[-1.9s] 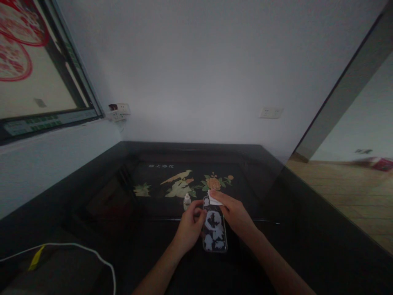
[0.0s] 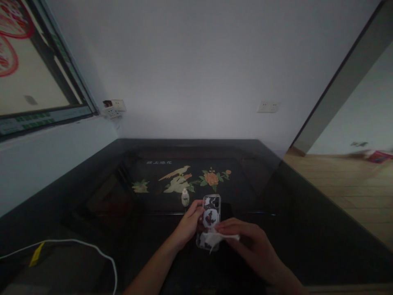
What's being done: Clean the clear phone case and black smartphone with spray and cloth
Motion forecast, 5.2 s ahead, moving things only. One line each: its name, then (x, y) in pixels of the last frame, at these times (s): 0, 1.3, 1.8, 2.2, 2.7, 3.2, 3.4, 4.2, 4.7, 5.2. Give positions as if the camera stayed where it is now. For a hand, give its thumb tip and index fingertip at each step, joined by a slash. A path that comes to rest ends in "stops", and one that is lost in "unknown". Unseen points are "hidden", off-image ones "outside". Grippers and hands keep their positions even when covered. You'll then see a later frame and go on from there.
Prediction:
clear patterned phone case: (209, 220) (204, 222) (203, 225) (204, 225) (203, 221) (204, 223) (203, 223) (202, 221) (204, 223) (201, 226)
white cleaning cloth: (218, 238) (195, 237) (222, 198) (223, 193) (195, 235) (210, 235) (222, 198) (201, 256) (215, 234) (244, 194)
left hand: (206, 208)/(207, 206) (199, 199)/(217, 209) (201, 200)/(219, 211) (201, 201)/(218, 211) (199, 199)/(217, 209) (199, 199)/(216, 208) (199, 199)/(216, 208) (197, 198)/(215, 205) (201, 201)/(216, 209) (212, 212)/(211, 204)
right hand: (228, 239)/(220, 235) (210, 253)/(188, 245) (228, 203)/(220, 194) (228, 203)/(219, 189) (209, 249)/(189, 237) (218, 239)/(207, 231) (227, 205)/(219, 195) (215, 275)/(194, 261) (227, 243)/(214, 233) (245, 197)/(242, 188)

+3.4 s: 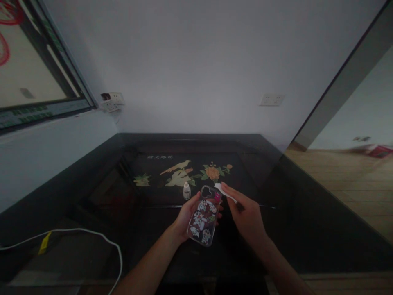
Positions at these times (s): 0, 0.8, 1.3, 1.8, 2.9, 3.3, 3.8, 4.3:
clear patterned phone case: (205, 216) (203, 213) (206, 215) (203, 218) (203, 207) (204, 208) (202, 210) (198, 212)
white cleaning cloth: (223, 191) (203, 247) (218, 225) (246, 187) (240, 191) (239, 191) (240, 191) (245, 188)
black smartphone: (227, 221) (227, 221) (227, 221) (227, 221) (227, 221) (227, 221) (227, 221) (247, 216)
left hand: (201, 193)/(218, 201) (198, 191)/(216, 199) (203, 194)/(218, 202) (214, 204)/(212, 197) (210, 205)/(197, 199) (210, 209)/(198, 202) (209, 207)/(196, 202) (238, 211)/(222, 202)
right hand: (229, 198)/(221, 188) (217, 264)/(197, 251) (229, 235)/(216, 225) (247, 190)/(243, 182) (243, 193)/(238, 186) (243, 193)/(238, 186) (243, 193)/(238, 186) (248, 190)/(244, 183)

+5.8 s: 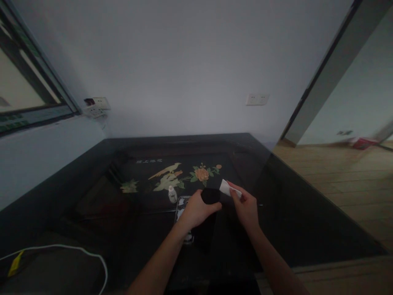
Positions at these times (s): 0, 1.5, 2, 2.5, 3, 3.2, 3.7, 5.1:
white cleaning cloth: (228, 189) (203, 199) (199, 261) (207, 193) (196, 244) (205, 265) (226, 214) (199, 203)
black smartphone: (207, 215) (207, 222) (205, 217) (207, 221) (206, 216) (204, 218) (199, 216) (203, 221)
left hand: (221, 205)/(212, 197) (202, 191)/(214, 193) (195, 187)/(208, 193) (200, 189)/(213, 190) (196, 187)/(210, 193) (203, 191)/(208, 196) (201, 191)/(210, 200) (199, 193)/(213, 200)
right hand: (231, 189)/(228, 183) (213, 212)/(199, 199) (216, 271)/(196, 259) (215, 199)/(206, 189) (213, 261)/(191, 248) (221, 266)/(204, 254) (232, 216)/(226, 208) (207, 219)/(193, 205)

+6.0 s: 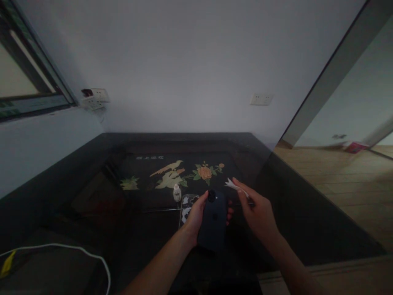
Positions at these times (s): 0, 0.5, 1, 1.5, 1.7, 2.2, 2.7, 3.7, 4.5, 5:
white cleaning cloth: (235, 187) (206, 208) (222, 227) (216, 192) (212, 208) (245, 217) (215, 217) (213, 222) (242, 203) (240, 213)
black smartphone: (214, 220) (212, 217) (208, 215) (211, 217) (213, 216) (214, 214) (211, 210) (210, 211) stops
left hand: (209, 192)/(230, 204) (204, 191)/(223, 198) (202, 189)/(222, 195) (209, 190)/(224, 199) (207, 188)/(220, 198) (204, 188)/(214, 199) (202, 187)/(213, 198) (203, 186)/(214, 198) (202, 186)/(214, 196) (206, 189)/(215, 197)
right hand: (240, 192)/(234, 181) (215, 228)/(197, 215) (240, 245)/(223, 233) (223, 201)/(215, 188) (220, 223)/(209, 210) (252, 224)/(245, 209) (226, 238)/(215, 224) (225, 246)/(210, 235) (248, 212)/(242, 200) (238, 220)/(235, 215)

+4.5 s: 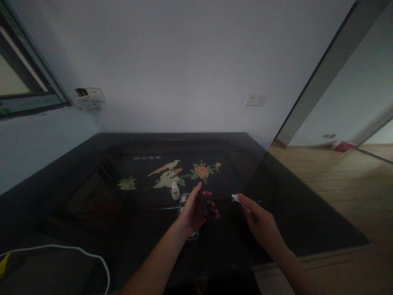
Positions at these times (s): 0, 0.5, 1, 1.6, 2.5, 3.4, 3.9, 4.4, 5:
clear patterned phone case: (186, 211) (186, 211) (186, 211) (186, 211) (190, 216) (207, 207) (208, 210) stops
white cleaning cloth: (238, 199) (235, 209) (238, 199) stops
black smartphone: (206, 208) (206, 210) (214, 213) (214, 218) (215, 212) (216, 211) (213, 210) (209, 212) (208, 211)
left hand: (199, 185)/(211, 194) (203, 187)/(211, 194) (220, 196)/(215, 197) (215, 193)/(209, 195) (180, 207)/(179, 209) (200, 198)/(199, 198) (204, 201)/(202, 202) (202, 199)/(201, 202) (200, 199)/(199, 201)
right hand: (244, 208)/(237, 197) (234, 216)/(231, 211) (217, 209)/(216, 218) (215, 209)/(215, 214) (216, 202)/(215, 207) (217, 202)/(213, 205) (213, 203)/(211, 208) (214, 198)/(211, 206) (213, 200)/(220, 208)

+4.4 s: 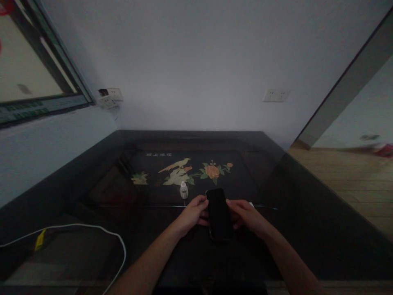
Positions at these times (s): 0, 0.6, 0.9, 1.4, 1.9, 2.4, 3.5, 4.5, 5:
clear patterned phone case: (218, 216) (217, 216) (216, 215) (219, 221) (221, 220) (218, 217) (217, 210) (214, 207) (215, 205)
black smartphone: (219, 215) (217, 215) (216, 214) (218, 219) (221, 219) (218, 216) (216, 210) (215, 207) (216, 205)
left hand: (211, 201)/(210, 203) (209, 200)/(208, 202) (209, 199)/(210, 201) (213, 202)/(213, 205) (214, 201)/(213, 208) (215, 242)/(214, 218) (228, 240)/(224, 210) (225, 235)/(219, 207) (227, 232)/(216, 207)
right hand: (224, 201)/(221, 209) (223, 203)/(230, 212) (224, 203)/(230, 209) (224, 195)/(220, 199) (225, 195)/(221, 200) (224, 198)/(221, 200) (220, 201)/(217, 202) (219, 213)/(215, 203) (220, 211)/(216, 200)

